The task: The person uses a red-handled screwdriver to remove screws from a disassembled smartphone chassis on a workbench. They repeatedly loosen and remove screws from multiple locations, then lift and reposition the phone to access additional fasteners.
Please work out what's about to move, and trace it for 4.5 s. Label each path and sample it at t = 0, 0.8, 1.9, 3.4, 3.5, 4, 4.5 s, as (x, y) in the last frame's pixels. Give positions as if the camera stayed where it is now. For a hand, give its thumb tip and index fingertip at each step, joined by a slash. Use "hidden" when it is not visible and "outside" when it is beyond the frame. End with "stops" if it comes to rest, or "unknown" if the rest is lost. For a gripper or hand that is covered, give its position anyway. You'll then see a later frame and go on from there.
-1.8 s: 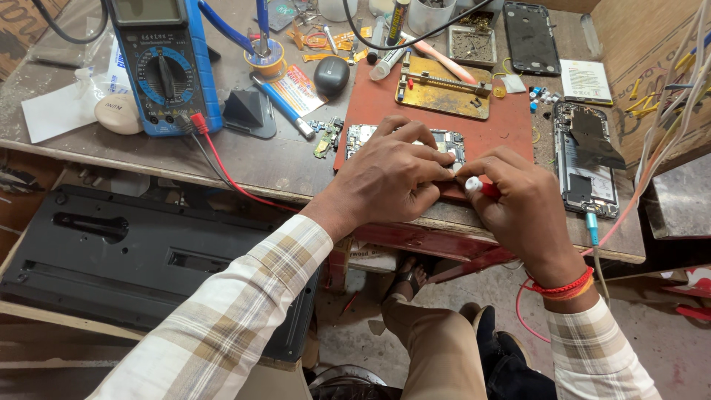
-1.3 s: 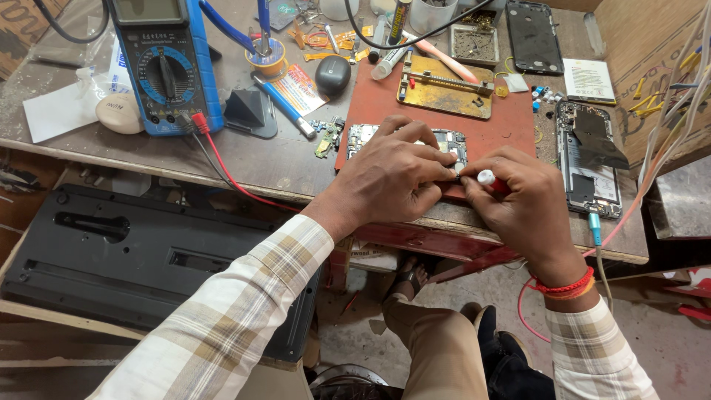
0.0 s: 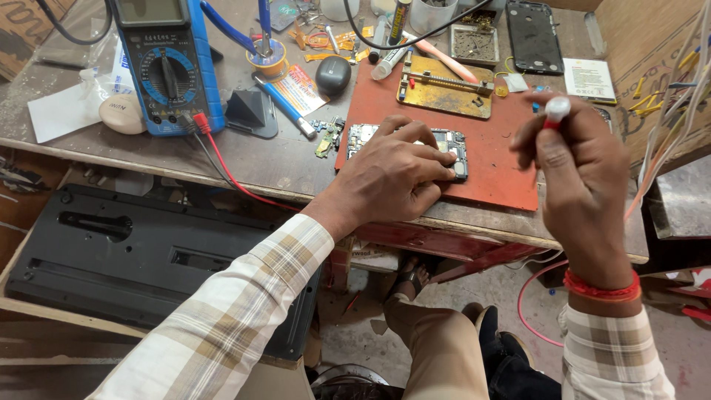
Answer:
red-handled screwdriver: (551, 124) (516, 144) (489, 146) (486, 138) (489, 137) (479, 134) (488, 136)
right hand: (539, 128)/(530, 107) (515, 126)/(559, 122) (490, 145)/(519, 125) (475, 133)/(515, 116) (472, 132)/(519, 110) (475, 146)/(508, 121) (464, 129)/(514, 108)

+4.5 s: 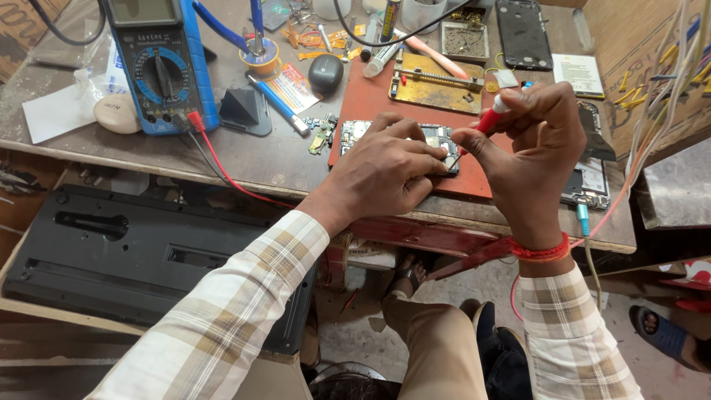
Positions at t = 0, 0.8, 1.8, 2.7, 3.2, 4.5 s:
red-handled screwdriver: (479, 131) (479, 129) (476, 129) (499, 125) (490, 131) (471, 127)
left hand: (430, 182)/(442, 171) (429, 180)/(441, 171) (428, 182)/(441, 171) (429, 183)/(439, 170) (430, 181)/(438, 167) (416, 157)/(416, 148)
right hand: (455, 125)/(504, 103) (467, 130)/(515, 107) (461, 122)/(499, 109) (485, 127)/(538, 105) (476, 134)/(523, 112) (468, 139)/(498, 114)

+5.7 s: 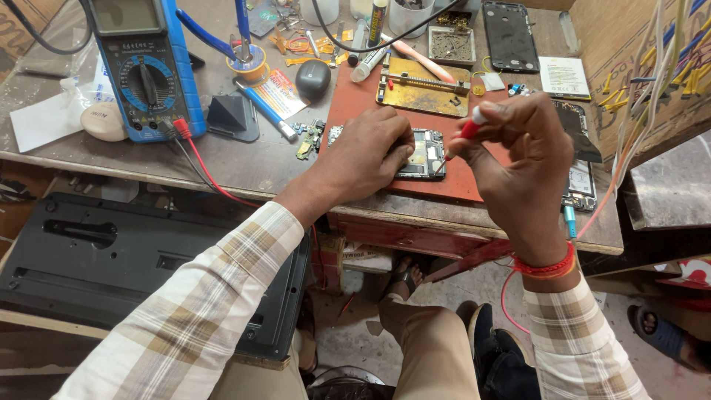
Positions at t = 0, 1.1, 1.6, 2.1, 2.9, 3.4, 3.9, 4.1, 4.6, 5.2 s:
red-handled screwdriver: (463, 138) (455, 133) (518, 112) (512, 115) (512, 121) (519, 121) (523, 121) (523, 124) (522, 124) (517, 121)
left hand: (408, 151)/(402, 144) (429, 131)/(429, 124) (427, 137)/(434, 128) (422, 133)/(425, 129) (427, 165)/(437, 163) (451, 164)/(458, 164) (415, 168)/(418, 153) (406, 172)/(407, 155) (404, 195)/(426, 170) (408, 200)/(424, 172)
right hand: (455, 130)/(489, 118) (432, 135)/(471, 120) (513, 93)/(568, 90) (509, 101)/(559, 98) (514, 103)/(556, 98) (523, 101)/(565, 98) (533, 100)/(573, 96) (533, 100)/(573, 97) (529, 102)/(569, 97) (520, 103)/(561, 98)

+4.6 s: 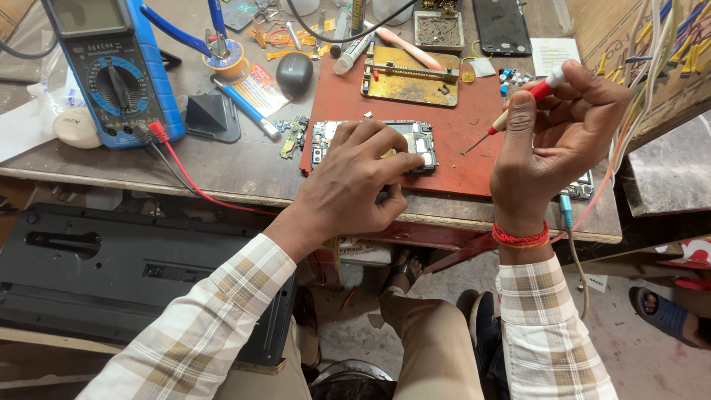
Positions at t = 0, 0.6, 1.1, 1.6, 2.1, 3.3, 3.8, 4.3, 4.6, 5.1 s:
red-handled screwdriver: (514, 111) (509, 108) (477, 116) (476, 120) stops
left hand: (396, 190)/(417, 163) (401, 194)/(416, 164) (403, 196)/(418, 163) (405, 197)/(418, 165) (404, 194)/(426, 163) (393, 145)/(394, 136) (402, 126)/(401, 125) (372, 127)/(382, 104) (379, 125)/(398, 108) (416, 146)/(437, 113)
right hand: (521, 88)/(562, 81) (511, 89)/(553, 82) (467, 108)/(513, 87) (467, 111)/(508, 94) stops

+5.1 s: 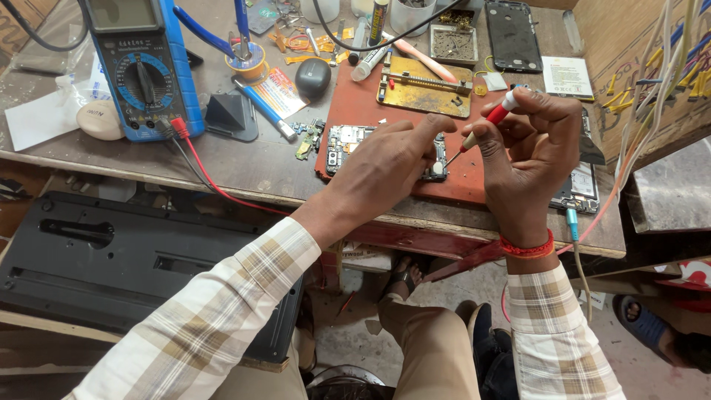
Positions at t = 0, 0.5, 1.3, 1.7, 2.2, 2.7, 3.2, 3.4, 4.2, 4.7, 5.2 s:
left hand: (426, 154)/(448, 123) (433, 166)/(464, 135) (428, 164)/(455, 132) (425, 167)/(460, 130) (438, 171)/(455, 131) (435, 166)/(456, 139) (431, 168)/(451, 139) (432, 170)/(447, 137) (430, 173)/(452, 147) (434, 174)/(441, 138) (431, 173)/(437, 160)

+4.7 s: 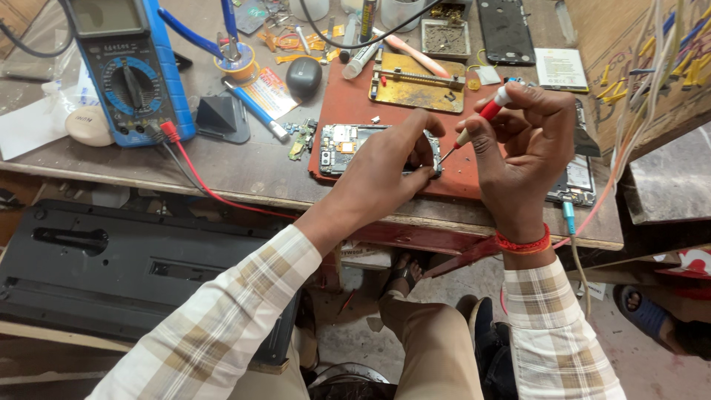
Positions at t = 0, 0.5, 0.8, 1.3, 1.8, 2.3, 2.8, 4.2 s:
left hand: (430, 171)/(436, 134) (427, 170)/(432, 156) (428, 170)/(433, 155) (426, 167)/(431, 155) (425, 166)/(432, 156) (428, 168)/(428, 155) stops
right hand: (469, 117)/(510, 99) (470, 117)/(510, 100) (470, 118)/(511, 100) (470, 118)/(512, 100) (468, 123)/(513, 104) (463, 124)/(506, 103) (459, 129)/(504, 106) (463, 137)/(498, 109)

